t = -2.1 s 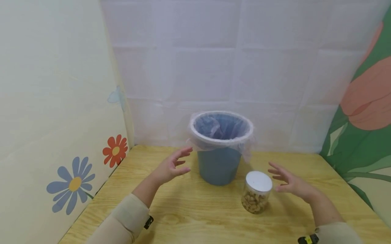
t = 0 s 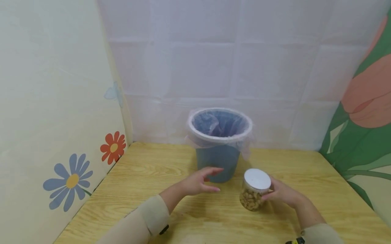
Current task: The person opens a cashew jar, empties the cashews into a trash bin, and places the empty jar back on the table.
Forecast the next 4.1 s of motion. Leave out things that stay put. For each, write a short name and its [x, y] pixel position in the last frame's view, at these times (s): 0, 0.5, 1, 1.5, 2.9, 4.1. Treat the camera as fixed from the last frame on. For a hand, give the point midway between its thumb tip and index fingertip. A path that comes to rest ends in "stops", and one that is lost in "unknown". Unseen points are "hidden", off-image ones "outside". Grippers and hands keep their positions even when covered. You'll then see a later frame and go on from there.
clear cashew jar with white lid: [255, 190] [254, 191] [249, 191] [242, 190] [235, 179] [227, 176]
left hand: [214, 179] [216, 181] [220, 183] [221, 183] [222, 174] [216, 170]
right hand: [253, 184] [251, 185] [245, 185] [239, 185] [231, 176] [223, 174]

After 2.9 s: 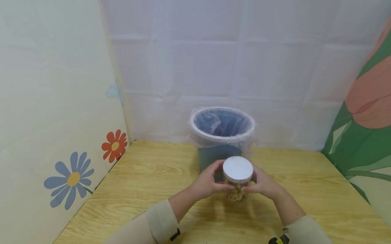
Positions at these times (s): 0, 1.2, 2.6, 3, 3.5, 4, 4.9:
clear cashew jar with white lid: [237, 180] [229, 176] [232, 174] [232, 177] [232, 178] [231, 179] [229, 179]
left hand: [224, 174] [218, 170] [215, 162] [216, 163] [218, 165] stops
right hand: [233, 176] [225, 174] [225, 172] [224, 174] [225, 174] [225, 176] [221, 176]

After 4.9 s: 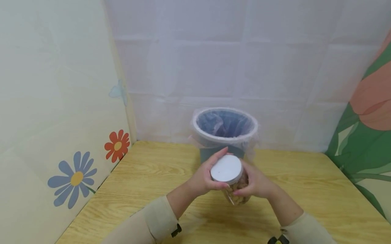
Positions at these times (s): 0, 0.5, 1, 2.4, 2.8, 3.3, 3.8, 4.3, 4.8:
clear cashew jar with white lid: [231, 180] [230, 179] [230, 178] [232, 176] [233, 178] [232, 178] [232, 170] [233, 168] [233, 172]
left hand: [221, 166] [221, 166] [219, 165] [215, 165] [214, 167] [216, 167] [217, 161] [215, 159] [214, 162]
right hand: [223, 177] [223, 176] [221, 176] [227, 174] [228, 177] [227, 177] [225, 169] [226, 168] [227, 173]

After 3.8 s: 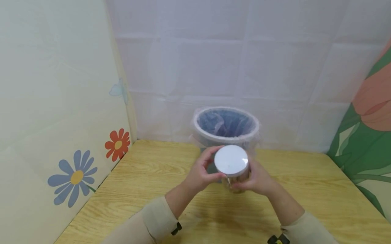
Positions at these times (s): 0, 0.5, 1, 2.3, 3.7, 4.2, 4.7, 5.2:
clear cashew jar with white lid: [233, 169] [234, 168] [234, 172] [230, 172] [229, 178] [229, 177] [230, 177] [230, 180]
left hand: [218, 161] [216, 158] [215, 162] [214, 163] [213, 167] [212, 165] stops
right hand: [226, 169] [227, 168] [228, 173] [223, 173] [222, 179] [222, 176] [223, 178] [223, 180]

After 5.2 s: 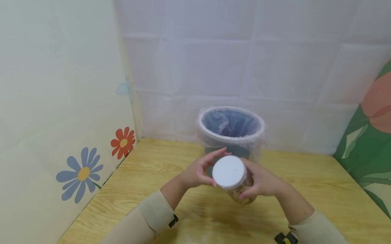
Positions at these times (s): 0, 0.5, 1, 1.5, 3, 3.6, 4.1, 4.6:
clear cashew jar with white lid: [235, 180] [234, 177] [233, 174] [237, 176] [234, 172] [234, 169] [237, 172] [236, 175]
right hand: [227, 179] [226, 176] [225, 172] [229, 174] [226, 171] [226, 168] [230, 171] [230, 174]

